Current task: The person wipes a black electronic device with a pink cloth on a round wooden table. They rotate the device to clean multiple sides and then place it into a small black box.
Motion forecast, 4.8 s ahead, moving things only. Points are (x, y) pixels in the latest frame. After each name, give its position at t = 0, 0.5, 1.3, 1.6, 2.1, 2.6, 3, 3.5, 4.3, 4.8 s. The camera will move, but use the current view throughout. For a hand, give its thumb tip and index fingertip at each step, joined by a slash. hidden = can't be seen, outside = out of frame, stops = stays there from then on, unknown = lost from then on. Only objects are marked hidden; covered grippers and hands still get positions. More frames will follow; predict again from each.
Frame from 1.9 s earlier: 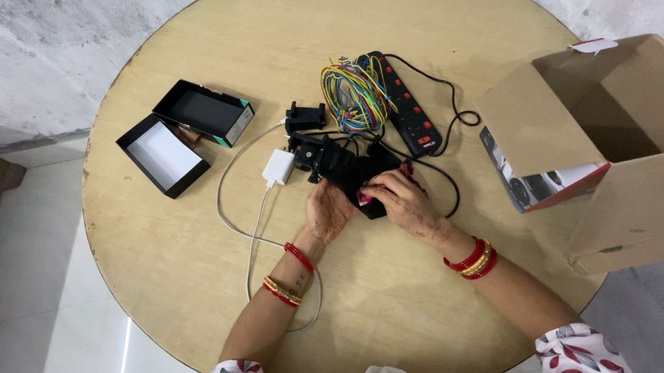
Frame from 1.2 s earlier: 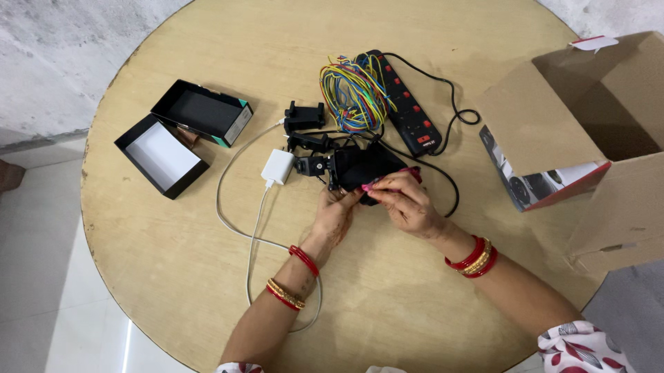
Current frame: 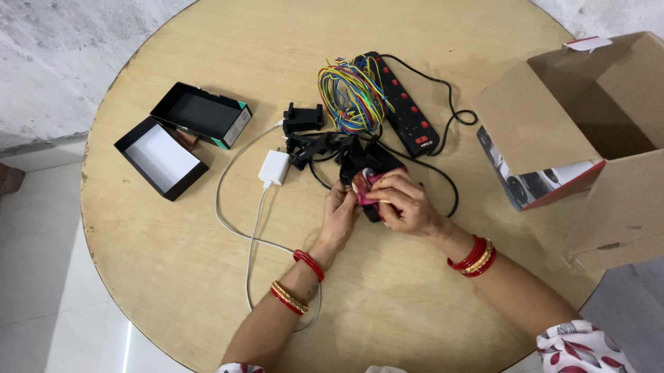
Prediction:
black strap-on camera mount: (356, 166) (345, 168) (346, 159) (337, 162) (339, 167) (337, 164) (335, 168) (330, 173) (333, 173) (331, 184)
pink patterned cloth: (369, 190) (372, 181) (375, 174) (374, 165) (394, 158) (377, 182) (387, 161) (371, 171) (362, 168) (365, 169)
left hand: (354, 188)/(358, 183) (343, 176)/(343, 173) (352, 178)/(355, 180) (341, 178)/(342, 168) (353, 189)/(341, 167) (339, 182)/(343, 176) (319, 178)/(320, 165) (345, 187)/(340, 169) (346, 197)/(346, 181) (336, 196)/(333, 174)
right hand: (383, 197)/(372, 195) (381, 218)/(363, 211) (381, 211)/(364, 210) (383, 197)/(373, 195) (397, 179)/(389, 172) (362, 216)/(357, 206) (385, 183)/(377, 177) (376, 197)/(361, 183) (367, 207)/(348, 195) (374, 195)/(358, 184)

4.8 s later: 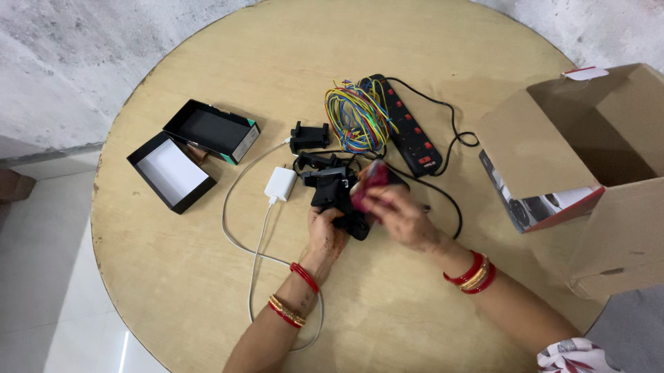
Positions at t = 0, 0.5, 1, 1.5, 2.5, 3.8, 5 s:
black strap-on camera mount: (336, 199) (338, 201) (339, 203) (348, 214) (348, 238) (335, 236) (334, 229)
pink patterned cloth: (370, 186) (380, 186) (369, 195) (385, 189) (362, 204) (361, 207) (373, 211)
left hand: (341, 211)/(338, 190) (328, 214)/(320, 187) (338, 216)/(337, 187) (333, 218)/(337, 197) (340, 223)/(349, 212) (323, 216)/(324, 214) (317, 209)/(325, 208)
right hand: (379, 212)/(364, 200) (381, 200)/(375, 185) (367, 218)/(353, 215) (396, 199)/(389, 176) (388, 217)/(371, 214) (372, 234)/(360, 230) (379, 213)/(365, 196)

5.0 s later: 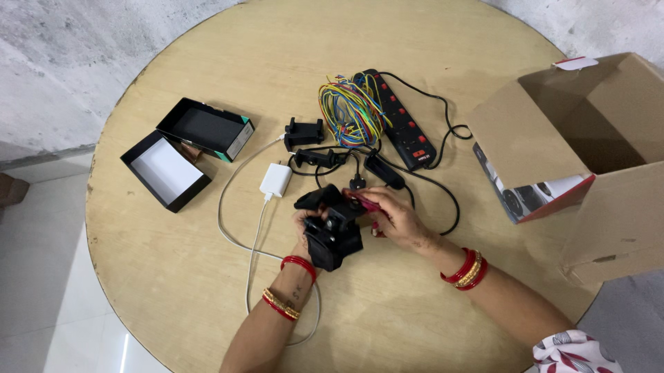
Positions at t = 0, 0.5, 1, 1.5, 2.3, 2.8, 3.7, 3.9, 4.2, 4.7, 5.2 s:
black strap-on camera mount: (331, 226) (343, 216) (343, 219) (367, 219) (372, 217) (362, 205) (351, 206) (346, 204) (330, 198) (337, 196) (341, 195)
pink patterned cloth: (368, 207) (386, 202) (377, 198) (386, 187) (396, 185) (397, 192) (384, 204) (372, 202) (361, 209) (376, 208) (386, 200)
left hand: (313, 207)/(321, 205) (322, 183)/(357, 189) (302, 187)/(349, 188) (359, 223)/(371, 194) (370, 227)/(373, 195) (350, 203)/(352, 183) (351, 197)/(335, 179) (345, 195)/(331, 178) (327, 191)/(312, 178) (345, 203)/(322, 175) (356, 207)/(328, 175)
right hand: (374, 209)/(360, 192) (378, 198)/(385, 193) (377, 206)/(368, 177) (386, 191)/(386, 171) (393, 186)/(393, 173) (397, 177)/(394, 171) (384, 200)/(376, 192) (377, 212)/(368, 201) (370, 221)/(359, 213) (369, 212)/(372, 191) (386, 196)/(386, 181)

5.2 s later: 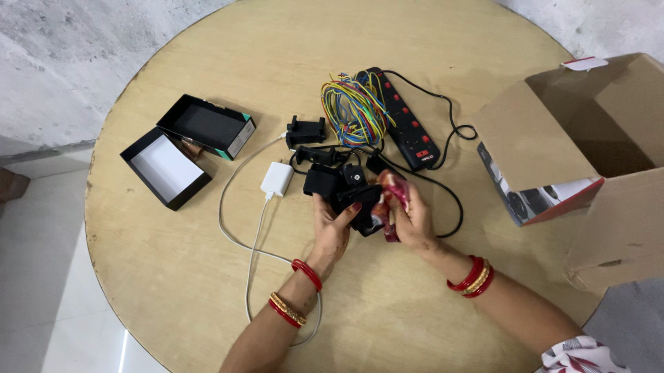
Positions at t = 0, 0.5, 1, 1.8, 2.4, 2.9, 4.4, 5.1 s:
black strap-on camera mount: (344, 195) (334, 191) (333, 189) (349, 199) (346, 186) (350, 193) (366, 207) (378, 192)
pink patterned cloth: (390, 200) (362, 183) (356, 188) (379, 190) (354, 190) (383, 195) (388, 197) (411, 194)
left hand: (359, 207)/(331, 174) (349, 208)/(323, 172) (347, 208)/(336, 181) (349, 206)/(345, 184) (361, 216)/(362, 187) (341, 199)/(357, 213) (366, 222)/(363, 220) (382, 222)/(375, 192)
right hand: (390, 196)/(389, 180) (377, 209)/(360, 189) (379, 212)/(361, 196) (393, 201)/(377, 185) (371, 219)/(353, 203) (405, 204)/(391, 192) (392, 207)/(389, 185) (392, 187)/(401, 185)

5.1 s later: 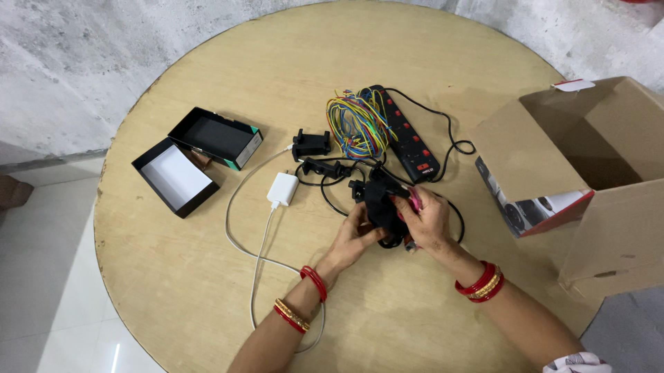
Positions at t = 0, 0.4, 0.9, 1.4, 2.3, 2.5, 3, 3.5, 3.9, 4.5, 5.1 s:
black strap-on camera mount: (381, 203) (362, 196) (366, 197) (377, 202) (365, 200) (375, 202) (379, 195) (399, 185) (393, 182) (369, 179) (587, 74)
pink patterned cloth: (413, 206) (359, 198) (375, 207) (401, 235) (381, 201) (398, 223) (400, 194) (435, 184) (428, 178) (423, 182) (540, 193)
left hand: (384, 233)/(378, 204) (360, 217)/(363, 204) (343, 200)/(360, 195) (358, 205)/(366, 203) (379, 235)/(361, 192) (385, 236)/(366, 194) (395, 227)/(381, 191) (404, 205)/(387, 175) (395, 201)/(380, 173) (360, 181)/(354, 160) (574, 73)/(576, 34)
right hand: (394, 199)/(403, 197) (365, 255)/(361, 206) (373, 231)/(374, 218) (383, 214)/(396, 207) (379, 219)/(377, 206) (390, 207)/(391, 199) (401, 218)/(398, 201) (443, 197)/(443, 184) (427, 202)/(422, 192) (414, 212)/(414, 197) (585, 141)/(631, 104)

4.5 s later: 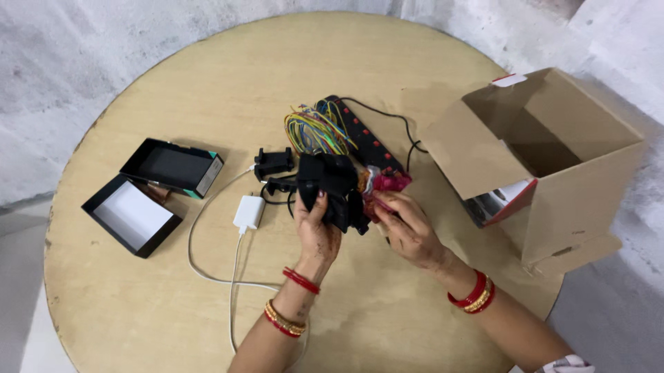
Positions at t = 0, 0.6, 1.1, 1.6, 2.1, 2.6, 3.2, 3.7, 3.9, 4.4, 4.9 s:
black strap-on camera mount: (331, 190) (512, 74) hidden hidden hidden hidden hidden hidden hidden hidden hidden
pink patterned cloth: (382, 188) (487, 188) (557, 159) (399, 165) (380, 176) (376, 188) (364, 223) (376, 230) (375, 216) (382, 205) (360, 226)
small oblong black device: hidden hidden hidden (382, 191) hidden hidden (352, 191) (359, 224) (358, 226) (362, 218) (350, 201)
left hand: (322, 192)/(314, 172) (502, 74)/(500, 38) (531, 95)/(502, 99) (374, 178)/(360, 168) (365, 184)/(367, 170) (350, 194)/(359, 181) (335, 184)/(345, 175) (355, 191)/(376, 196) (354, 193)/(376, 201) (359, 193)/(376, 191) (342, 185)/(356, 169)
right hand: (378, 218)/(375, 204) (520, 136)/(552, 99) (607, 131)/(631, 92) (402, 187)/(396, 165) (387, 189)/(377, 167) (361, 236)/(363, 199) (375, 253)/(364, 244) (372, 229)/(364, 198) (374, 220)/(364, 203) (382, 209)/(378, 196) (372, 245)/(355, 241)

